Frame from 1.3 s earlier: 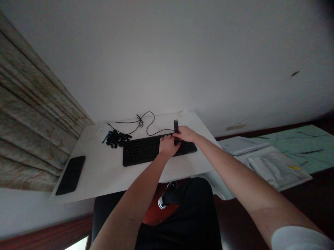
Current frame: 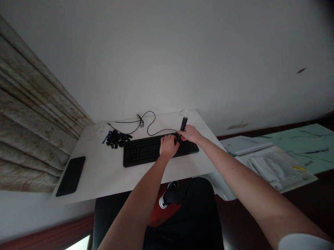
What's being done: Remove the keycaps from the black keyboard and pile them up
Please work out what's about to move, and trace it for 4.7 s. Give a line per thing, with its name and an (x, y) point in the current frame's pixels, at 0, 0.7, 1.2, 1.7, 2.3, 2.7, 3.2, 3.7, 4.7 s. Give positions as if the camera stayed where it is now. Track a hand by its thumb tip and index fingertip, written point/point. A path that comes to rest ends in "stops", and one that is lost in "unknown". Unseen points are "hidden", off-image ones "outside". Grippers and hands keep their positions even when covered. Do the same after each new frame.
dark keycap puller tool: (183, 128) (180, 130) (181, 130) (186, 129) (182, 131) (180, 132) (199, 129) (204, 138) (206, 138)
left hand: (177, 142)/(176, 140) (177, 143)/(176, 140) (178, 142)/(177, 141) (178, 142)/(177, 141) (178, 142)/(177, 141) (178, 142)/(177, 139) (176, 139)/(175, 138) (162, 131)/(163, 133) (180, 143)/(183, 140)
right hand: (177, 133)/(179, 135) (176, 135)/(178, 138) (177, 135)/(179, 137) (178, 135)/(179, 135) (177, 135)/(177, 138) (177, 133)/(177, 136) (188, 128)/(190, 130) (196, 135)/(195, 139) (197, 135)/(197, 138)

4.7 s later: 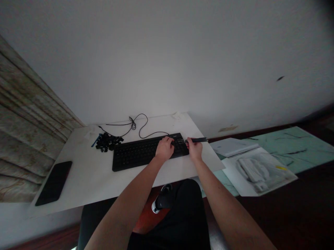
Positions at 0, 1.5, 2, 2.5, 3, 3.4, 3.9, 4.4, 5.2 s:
dark keycap puller tool: (196, 140) (178, 132) (177, 131) (176, 131) (176, 132) (179, 128) (181, 130) (177, 132) (176, 134)
right hand: (187, 137)/(187, 140) (170, 138)/(173, 137) (171, 137)/(173, 137) (169, 137)/(171, 137) (171, 137)/(172, 139) (172, 133)/(173, 135) (174, 135)/(176, 137) (170, 137)/(172, 138) (172, 138)/(171, 140)

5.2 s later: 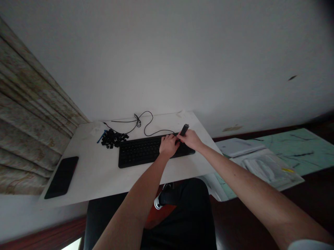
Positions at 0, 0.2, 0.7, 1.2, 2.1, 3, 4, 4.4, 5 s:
dark keycap puller tool: (183, 133) (183, 133) (184, 128) (191, 127) (203, 138) (203, 138) (205, 139) (198, 134) (189, 131)
black keycap: hidden hidden hidden (149, 125) (151, 133) (128, 134) (133, 133) stops
left hand: (179, 143)/(178, 141) (179, 142)/(178, 141) (179, 142)/(178, 140) (174, 141)/(176, 140) (150, 135)/(153, 135) (129, 136)/(132, 133) (179, 144)/(180, 140) stops
right hand: (178, 136)/(178, 139) (178, 136)/(178, 139) (178, 129)/(178, 132) (182, 130)/(183, 132) (194, 136)/(193, 140) (194, 136)/(193, 140) (195, 136)/(195, 139) (187, 134)/(189, 136) (182, 135)/(184, 137)

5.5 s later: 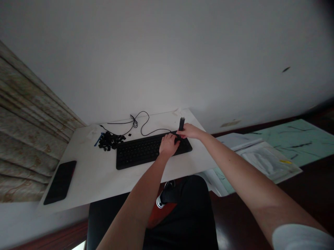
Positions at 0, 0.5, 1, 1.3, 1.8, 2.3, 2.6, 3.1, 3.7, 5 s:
dark keycap puller tool: (181, 128) (182, 129) (181, 126) (188, 116) (200, 135) (199, 135) (199, 136) (199, 136) (202, 136) (185, 127)
left hand: (179, 142)/(177, 139) (179, 141)/(178, 139) (179, 141)/(178, 139) (176, 139)/(176, 137) (172, 136)/(174, 133) (138, 135)/(136, 136) (129, 138)/(128, 141) (128, 137)/(127, 139) (173, 141)/(175, 139) (182, 142)/(179, 137)
right hand: (174, 136)/(178, 135) (176, 134)/(179, 137) (176, 130)/(177, 132) (178, 122)/(181, 123) (191, 134)/(191, 139) unknown

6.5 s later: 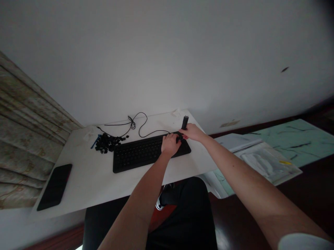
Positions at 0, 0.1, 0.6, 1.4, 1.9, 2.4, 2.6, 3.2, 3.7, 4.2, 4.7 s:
dark keycap puller tool: (184, 126) (184, 126) (183, 128) (182, 129) (181, 120) (186, 128) (186, 128) (185, 129) (185, 130) (184, 132) (183, 133)

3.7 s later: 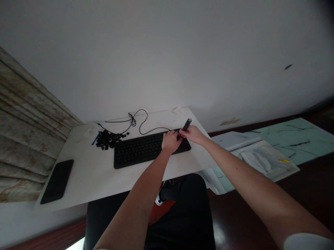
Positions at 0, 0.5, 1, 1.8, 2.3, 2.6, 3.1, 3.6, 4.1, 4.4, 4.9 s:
dark keycap puller tool: (185, 128) (184, 130) (184, 131) (195, 105) (203, 135) stops
left hand: (181, 139)/(179, 137) (182, 138)/(179, 136) (182, 138)/(179, 134) (181, 138)/(180, 137) (172, 134)/(178, 133) (167, 135)/(172, 131) (168, 142)/(173, 141) (135, 132)/(137, 132) (122, 136)/(124, 137) (121, 136)/(122, 137) (174, 140)/(177, 139)
right hand: (180, 133)/(179, 135) (179, 134)/(179, 135) (179, 134)/(178, 135) (183, 112)/(185, 114) (195, 132)/(193, 136) (194, 132)/(192, 136) (194, 132)/(192, 137) (193, 132)/(191, 137) (193, 132)/(191, 138) (193, 132)/(191, 138) (195, 131)/(193, 136)

